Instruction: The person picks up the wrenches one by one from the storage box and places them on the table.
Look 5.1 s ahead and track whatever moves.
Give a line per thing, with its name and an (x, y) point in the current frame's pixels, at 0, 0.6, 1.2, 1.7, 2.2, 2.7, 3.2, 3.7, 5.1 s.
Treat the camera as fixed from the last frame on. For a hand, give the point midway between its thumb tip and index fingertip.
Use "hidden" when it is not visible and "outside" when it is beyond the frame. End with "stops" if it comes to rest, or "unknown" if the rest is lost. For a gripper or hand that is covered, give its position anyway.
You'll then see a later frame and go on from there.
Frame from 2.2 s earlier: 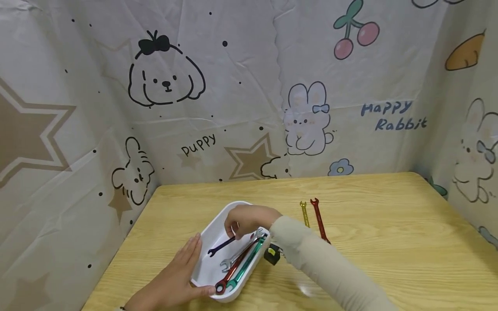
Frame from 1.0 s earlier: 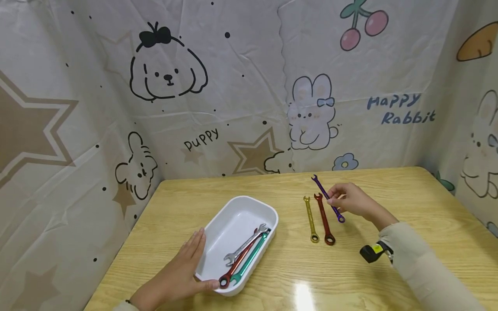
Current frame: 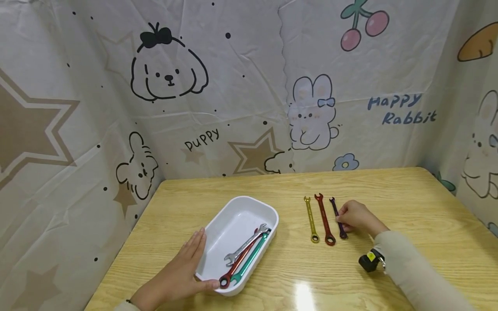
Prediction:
right hand: (336, 218) (337, 219) (338, 221) (338, 221) (338, 220) (314, 199) (268, 193) (235, 202) (229, 241)

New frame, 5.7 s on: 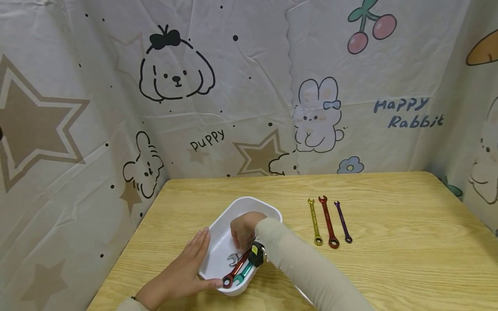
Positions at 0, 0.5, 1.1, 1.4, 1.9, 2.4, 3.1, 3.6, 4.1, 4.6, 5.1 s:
silver wrench: (239, 255) (239, 255) (242, 256) (242, 257) (241, 255) (244, 239) (246, 230) (249, 218) (282, 200) (330, 196) (353, 210)
right hand: (243, 247) (247, 246) (249, 248) (248, 249) (249, 249) (244, 238) (239, 227) (242, 215) (275, 194) (322, 190) (344, 204)

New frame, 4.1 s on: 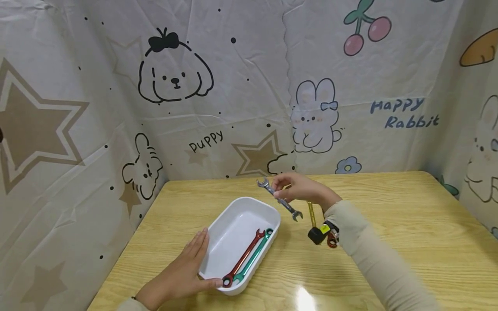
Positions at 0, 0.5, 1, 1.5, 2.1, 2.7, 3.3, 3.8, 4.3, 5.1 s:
silver wrench: (280, 200) (327, 195) (350, 210) (354, 216) stops
right hand: (273, 194) (320, 190) (342, 204) (349, 210) (351, 211) (351, 210) (350, 212) (350, 211) (316, 195) (240, 229)

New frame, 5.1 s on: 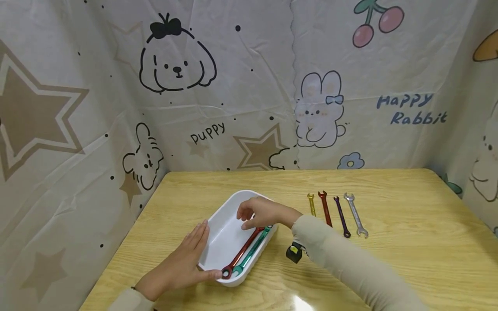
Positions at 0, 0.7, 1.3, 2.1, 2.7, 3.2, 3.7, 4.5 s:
red ratchet wrench: (244, 250) (244, 250) (243, 250) (243, 251) (240, 248) (240, 233) (271, 203) (342, 190)
right hand: (241, 222) (240, 244) (245, 248) (244, 250) (242, 244) (244, 227) (273, 202) (335, 187)

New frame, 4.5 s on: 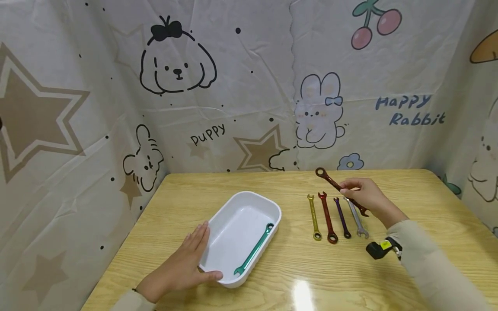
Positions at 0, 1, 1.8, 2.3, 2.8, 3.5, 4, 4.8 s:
red ratchet wrench: (342, 191) (372, 212) (374, 215) stops
right hand: (335, 188) (367, 207) (368, 213) (368, 213) (369, 213) (369, 213) (366, 208) (304, 185)

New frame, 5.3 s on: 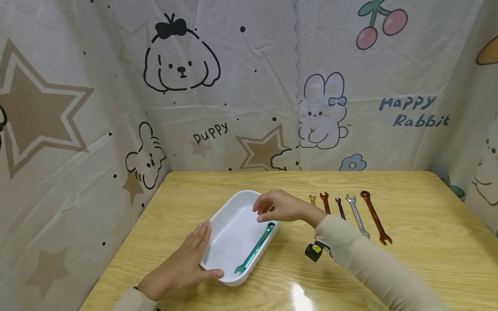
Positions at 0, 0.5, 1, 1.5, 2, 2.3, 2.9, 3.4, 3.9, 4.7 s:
green wrench: (255, 248) (255, 248) (254, 251) (254, 252) (254, 251) (254, 250) (251, 250) (241, 242) (236, 216) (304, 186)
right hand: (254, 214) (246, 237) (256, 247) (257, 247) (257, 246) (257, 246) (253, 247) (244, 240) (237, 216) (300, 185)

